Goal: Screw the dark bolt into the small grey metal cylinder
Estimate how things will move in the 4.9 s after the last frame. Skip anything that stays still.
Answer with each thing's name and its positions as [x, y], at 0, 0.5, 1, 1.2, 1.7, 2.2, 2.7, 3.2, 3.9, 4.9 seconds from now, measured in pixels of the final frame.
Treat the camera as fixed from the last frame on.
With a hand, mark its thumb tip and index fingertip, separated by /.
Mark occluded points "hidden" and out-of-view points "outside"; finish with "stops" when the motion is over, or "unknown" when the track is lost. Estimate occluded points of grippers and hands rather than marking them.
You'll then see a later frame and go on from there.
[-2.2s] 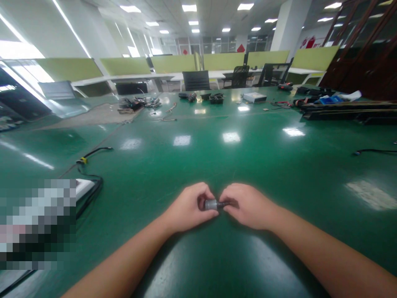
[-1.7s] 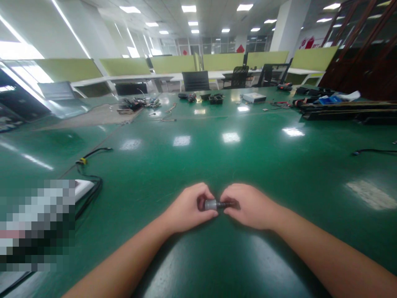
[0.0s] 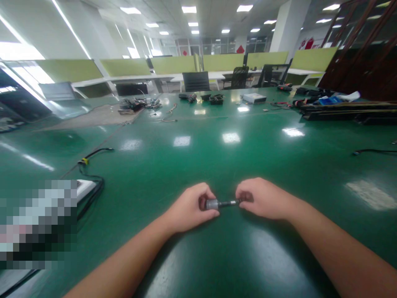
dark bolt: [243, 199] [240, 200] [225, 202] [226, 202] [226, 203] [228, 202] [232, 202] [236, 201] [243, 198] [226, 202]
right hand: [244, 204]/[240, 203] [237, 207]/[234, 205] [225, 208]/[221, 206] [224, 208]/[220, 206] [224, 207]/[220, 206] [227, 207]/[222, 206] [231, 206]/[227, 205] [234, 205]/[231, 205] [244, 202]/[240, 203] [223, 208]/[220, 206]

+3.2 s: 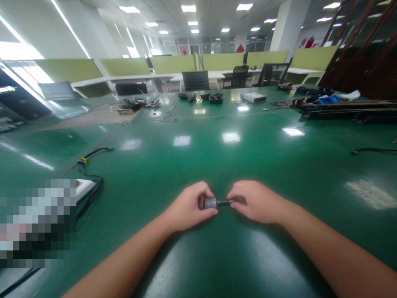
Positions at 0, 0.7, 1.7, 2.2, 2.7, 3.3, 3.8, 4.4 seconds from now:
dark bolt: [235, 200] [241, 198] [225, 202] [225, 202] [225, 202] [229, 202] [233, 201] [237, 201]
right hand: [233, 205]/[229, 204] [243, 201]/[239, 202] [222, 207]/[219, 205] [223, 208]/[220, 205] [223, 207]/[220, 206] [227, 207]/[225, 206] [231, 206]/[229, 205] [234, 205]/[232, 204]

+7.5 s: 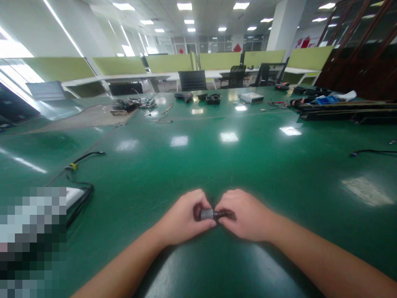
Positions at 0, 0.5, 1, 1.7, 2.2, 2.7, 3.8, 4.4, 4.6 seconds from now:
dark bolt: [223, 214] [226, 211] [230, 211] [235, 209] [241, 206] [223, 210] stops
right hand: [221, 220]/[217, 217] [224, 219]/[223, 216] [228, 217]/[226, 215] [233, 215]/[231, 214] [241, 212]/[238, 211] [217, 217]/[216, 214] [220, 217]/[217, 216] stops

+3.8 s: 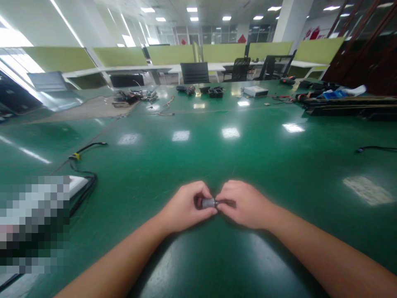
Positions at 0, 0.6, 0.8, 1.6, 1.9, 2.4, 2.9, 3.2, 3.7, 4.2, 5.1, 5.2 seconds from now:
dark bolt: [223, 202] [224, 202] [224, 201] [226, 202] [228, 201] [232, 200] [236, 200] [236, 200] [246, 197] [240, 198] [224, 203] [224, 204]
right hand: [220, 208]/[217, 207] [220, 208]/[218, 206] [220, 208]/[219, 207] [223, 208]/[222, 206] [225, 207]/[224, 205] [228, 206]/[227, 204] [231, 206]/[230, 205] [232, 206]/[231, 205] [244, 203]/[241, 202] [235, 205]/[234, 204] [221, 210]/[218, 206] [221, 210]/[219, 207]

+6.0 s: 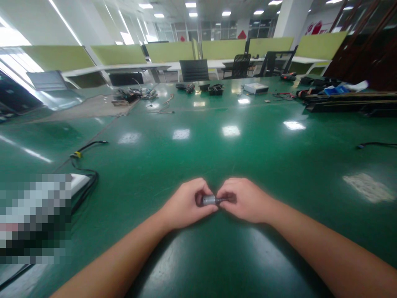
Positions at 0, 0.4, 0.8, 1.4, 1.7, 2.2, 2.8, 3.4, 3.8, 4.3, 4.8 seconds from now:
dark bolt: [225, 199] [226, 198] [228, 198] [232, 197] [236, 196] [237, 196] [239, 195] [244, 191] [231, 196] [224, 198] [225, 199]
right hand: [222, 204]/[219, 204] [225, 204]/[222, 203] [228, 204]/[223, 202] [232, 203]/[228, 201] [234, 202]/[230, 201] [237, 201]/[232, 201] [240, 200]/[234, 200] [245, 197]/[240, 195] [228, 203]/[225, 200] [221, 204]/[217, 200] [222, 205]/[218, 203]

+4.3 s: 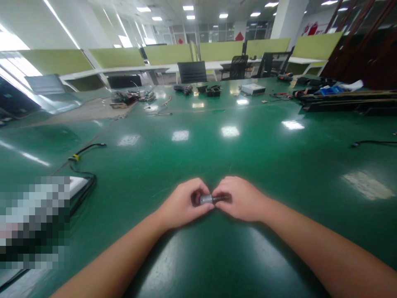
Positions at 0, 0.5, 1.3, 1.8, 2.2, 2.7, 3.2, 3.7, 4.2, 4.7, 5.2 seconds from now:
dark bolt: [220, 198] [221, 199] [221, 198] [222, 199] [226, 198] [231, 197] [240, 192] [238, 194] [221, 196] stops
right hand: [218, 204]/[214, 200] [218, 204]/[214, 202] [219, 204]/[217, 202] [221, 204]/[219, 203] [225, 203]/[222, 202] [230, 202]/[226, 200] [242, 198]/[237, 197] [237, 200]/[233, 198] [220, 202]/[217, 200] stops

